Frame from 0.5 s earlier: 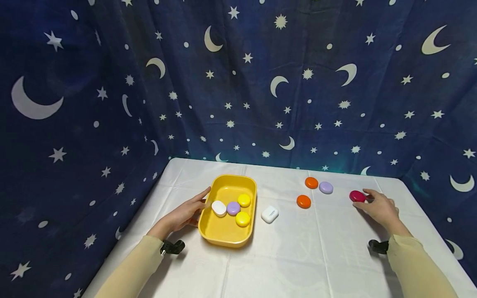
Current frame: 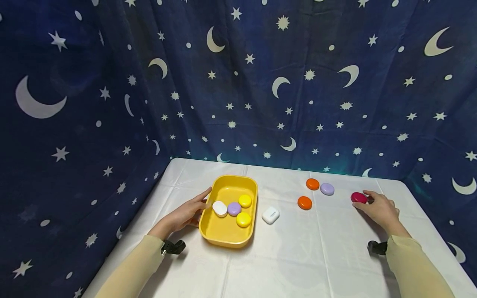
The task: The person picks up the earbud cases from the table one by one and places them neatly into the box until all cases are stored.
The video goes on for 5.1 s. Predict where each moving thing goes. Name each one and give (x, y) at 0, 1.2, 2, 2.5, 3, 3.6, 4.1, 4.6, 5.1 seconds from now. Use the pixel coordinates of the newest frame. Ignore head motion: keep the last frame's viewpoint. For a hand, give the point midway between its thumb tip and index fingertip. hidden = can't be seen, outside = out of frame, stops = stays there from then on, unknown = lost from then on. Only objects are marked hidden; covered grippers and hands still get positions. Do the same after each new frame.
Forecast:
magenta round earbud case: (359, 198) (342, 189) (283, 188) (254, 198) (236, 210) (231, 218) (229, 223) stops
right hand: (364, 200) (345, 190) (284, 190) (254, 201) (237, 214) (232, 221) (235, 215) (250, 203) (282, 197)

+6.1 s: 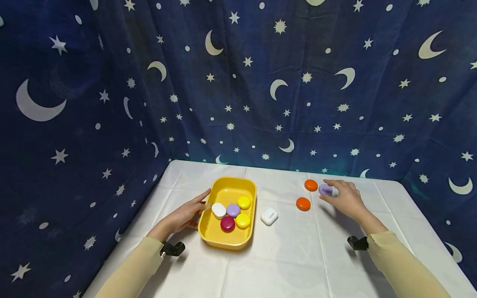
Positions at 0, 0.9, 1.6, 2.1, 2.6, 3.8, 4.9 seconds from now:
lavender round earbud case: (325, 190) (325, 190) (325, 190) (325, 189) (325, 190) (287, 182) (234, 198)
right hand: (325, 189) (330, 189) (330, 192) (329, 193) (329, 193) (289, 183) (234, 200)

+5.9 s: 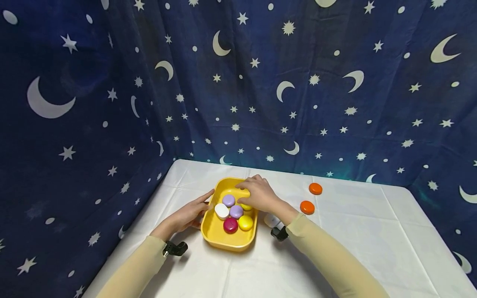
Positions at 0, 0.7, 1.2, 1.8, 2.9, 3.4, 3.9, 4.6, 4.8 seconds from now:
orange round earbud case: (307, 207) (307, 207) (307, 207) (307, 207) (308, 207) (307, 207) (306, 206) (268, 192) (253, 198)
right hand: (238, 195) (268, 190) (293, 191) (308, 198) (310, 209) (309, 209) (306, 207) (269, 195) (253, 201)

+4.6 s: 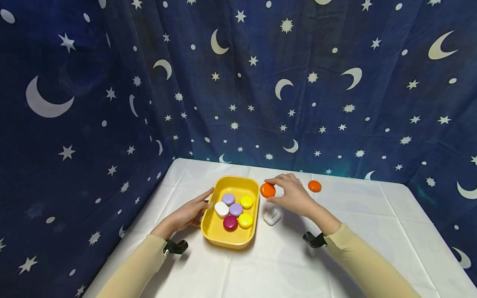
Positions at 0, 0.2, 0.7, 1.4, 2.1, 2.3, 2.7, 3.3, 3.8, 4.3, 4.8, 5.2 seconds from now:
orange round earbud case: (268, 190) (252, 196) (225, 217) (217, 230) stops
right hand: (268, 192) (252, 199) (226, 220) (225, 215) (237, 207) (246, 203) (262, 200) (290, 196) (309, 193) (319, 190) (320, 188) (319, 186)

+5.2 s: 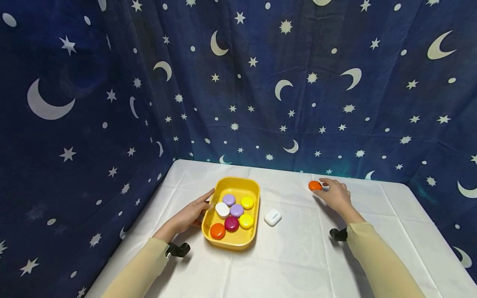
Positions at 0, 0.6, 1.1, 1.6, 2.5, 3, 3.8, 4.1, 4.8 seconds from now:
orange round earbud case: (315, 186) (315, 185) (315, 186) (307, 186) (271, 182) (247, 193) (240, 193) stops
right hand: (320, 186) (318, 187) (318, 188) (310, 187) (272, 183) (248, 194) (242, 189) (251, 185) (269, 185)

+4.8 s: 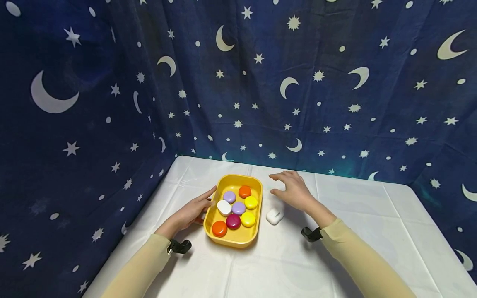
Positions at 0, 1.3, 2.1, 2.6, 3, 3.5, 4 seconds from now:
white rectangular earbud case: (274, 215) (274, 215) (275, 216) (276, 214) (277, 196) (257, 203) (244, 221)
right hand: (272, 184) (279, 213) (278, 217) (280, 215) (281, 198) (261, 204) (247, 224)

